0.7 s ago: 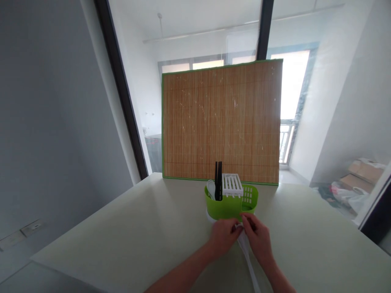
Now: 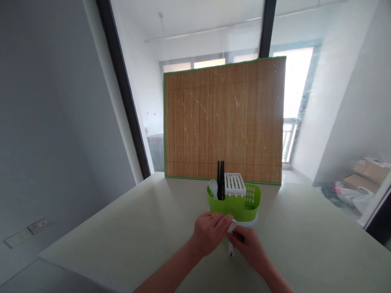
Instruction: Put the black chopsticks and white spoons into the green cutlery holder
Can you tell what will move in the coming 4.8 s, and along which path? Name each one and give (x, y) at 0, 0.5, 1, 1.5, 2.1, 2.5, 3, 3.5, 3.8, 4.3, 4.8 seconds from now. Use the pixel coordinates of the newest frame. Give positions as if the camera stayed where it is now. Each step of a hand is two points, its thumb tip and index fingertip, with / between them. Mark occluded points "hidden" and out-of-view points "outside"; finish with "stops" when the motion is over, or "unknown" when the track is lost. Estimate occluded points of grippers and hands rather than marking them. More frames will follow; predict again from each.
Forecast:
green cutlery holder: (233, 204) (233, 204) (233, 204) (233, 204) (232, 206) (232, 205) (261, 198) (293, 191) (302, 191) stops
white spoon: (231, 238) (211, 177) (214, 189) (214, 191) hidden hidden hidden hidden hidden hidden hidden
left hand: (228, 221)/(230, 217) (206, 168)/(204, 165) (213, 180)/(211, 180) (213, 182)/(212, 178) (225, 240)/(220, 244) (224, 240)/(220, 245) (224, 239)/(219, 244) stops
right hand: (228, 234)/(231, 242) (233, 229)/(230, 228) (231, 233)/(229, 235) (231, 234)/(228, 236) (245, 218)/(245, 208) (244, 213)/(246, 213) (276, 206)/(276, 204) (309, 201)/(311, 199) (318, 200)/(320, 198) (257, 239)/(263, 245) (236, 261)/(240, 262)

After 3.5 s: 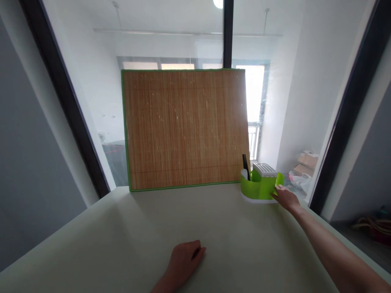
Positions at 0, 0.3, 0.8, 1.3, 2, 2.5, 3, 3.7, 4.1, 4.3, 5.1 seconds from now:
green cutlery holder: (261, 187) (267, 185) (267, 185) (267, 185) (267, 185) (267, 186) (263, 189) (212, 212) (206, 216) stops
bunch of white spoons: (244, 175) (244, 175) (244, 175) (244, 175) (244, 175) (244, 175) (244, 175) (244, 175) (244, 175) (244, 175) (184, 201)
left hand: (203, 248)/(197, 258) (203, 248)/(197, 258) (203, 250)/(196, 260) (203, 251)/(196, 260) (203, 251)/(196, 260) (203, 251)/(196, 262) (203, 251)/(197, 261) (195, 239)/(188, 255) (194, 240)/(188, 256) (186, 232)/(183, 245) (188, 197)/(183, 196)
right hand: (273, 193)/(274, 191) (280, 191)/(280, 190) (234, 241)/(240, 245) (216, 271)/(221, 270) (245, 217)/(249, 224) (287, 195)/(284, 187) (273, 199)/(274, 194) (225, 219)/(225, 217) (219, 225)/(219, 217) (216, 237)/(214, 232) (206, 257)/(204, 262)

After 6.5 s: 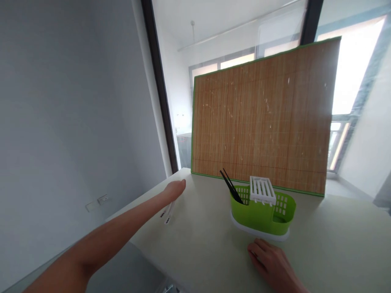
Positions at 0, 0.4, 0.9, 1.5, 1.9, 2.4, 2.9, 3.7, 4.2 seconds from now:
green cutlery holder: (261, 214) (261, 214) (261, 214) (261, 214) (261, 214) (261, 214) (261, 214) (261, 214) (256, 208)
bunch of white spoons: (169, 208) (165, 224) (170, 224) (170, 216) stops
bunch of black chopsticks: (232, 188) (232, 188) (232, 188) (237, 187) (230, 179) (181, 170) (145, 216) (143, 221) (143, 221)
left hand: (186, 187)/(183, 187) (179, 204)/(179, 204) (190, 198)/(190, 192) (239, 173)/(240, 183) (230, 162)/(234, 175) (189, 166)/(185, 174) (166, 201)/(161, 204) (211, 184)/(212, 178) (282, 219)/(277, 217)
right hand: (253, 253)/(250, 257) (253, 254)/(251, 259) (252, 254)/(252, 261) (252, 255)/(252, 261) (252, 255)/(251, 260) (250, 259)/(250, 265) (250, 259)/(251, 265) (250, 259)/(249, 265) (251, 257)/(247, 258)

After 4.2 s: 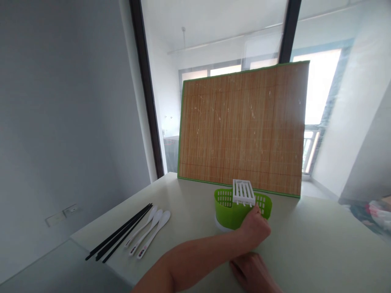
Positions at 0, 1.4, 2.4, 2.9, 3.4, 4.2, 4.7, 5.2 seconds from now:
green cutlery holder: (241, 212) (162, 180) stops
bunch of white spoons: (150, 230) (150, 230) (150, 230) (150, 226) (153, 225) (243, 258) (248, 270) (246, 273)
left hand: (265, 221)/(260, 220) (171, 187)/(169, 184) (229, 246)/(233, 244) (163, 228)/(157, 214) (145, 234)/(150, 229) (245, 268)/(247, 254) (243, 274)/(245, 258) (133, 230)/(132, 222)
right hand: (235, 263)/(232, 265) (235, 263)/(233, 267) (236, 263)/(231, 264) (237, 263)/(229, 260) (237, 264)/(230, 259) (247, 247)/(241, 240) (246, 252)/(240, 247) (246, 252)/(241, 247)

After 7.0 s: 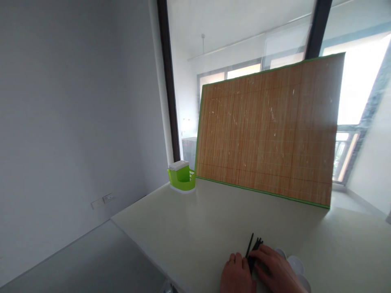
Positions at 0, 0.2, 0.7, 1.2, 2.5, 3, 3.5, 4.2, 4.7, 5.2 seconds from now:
green cutlery holder: (181, 177) (181, 177) (182, 175) hidden hidden (261, 208) stops
pair of black chopsticks: hidden hidden hidden hidden hidden hidden (244, 249) (232, 238) (248, 219) (245, 220)
left hand: (252, 280)/(246, 261) (254, 288)/(248, 264) (192, 184)/(189, 176) unknown
right hand: (260, 267)/(249, 258) (258, 270)/(247, 260) (255, 270)/(245, 258) (256, 269)/(245, 258) (258, 272)/(244, 261) (260, 270)/(248, 259) (253, 266)/(247, 260) (253, 264)/(249, 261) (253, 256)/(250, 238) (252, 256)/(247, 241)

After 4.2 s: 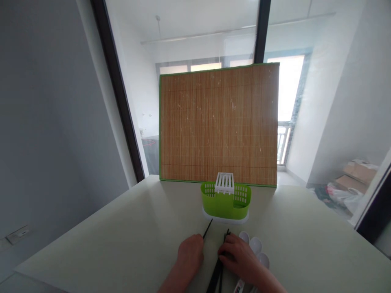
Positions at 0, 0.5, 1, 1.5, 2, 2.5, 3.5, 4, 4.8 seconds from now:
pair of black chopsticks: (202, 239) (214, 217) (212, 218) (210, 172) (216, 180) stops
pair of black chopsticks: hidden hidden hidden hidden hidden hidden (215, 258) (194, 253) (204, 226)
left hand: (196, 249)/(200, 246) (214, 219)/(215, 221) (211, 222)/(213, 221) (211, 175)/(211, 174) (215, 184)/(215, 182) (212, 181)/(209, 174) (211, 267)/(214, 255) (190, 258)/(192, 253) (208, 224)/(209, 221)
right hand: (223, 258)/(219, 257) (222, 251)/(218, 234) (221, 251)/(216, 238) (223, 249)/(218, 240) (224, 250)/(218, 244) (225, 249)/(219, 244) (224, 261)/(217, 259) (224, 261)/(219, 260) (223, 255)/(217, 237)

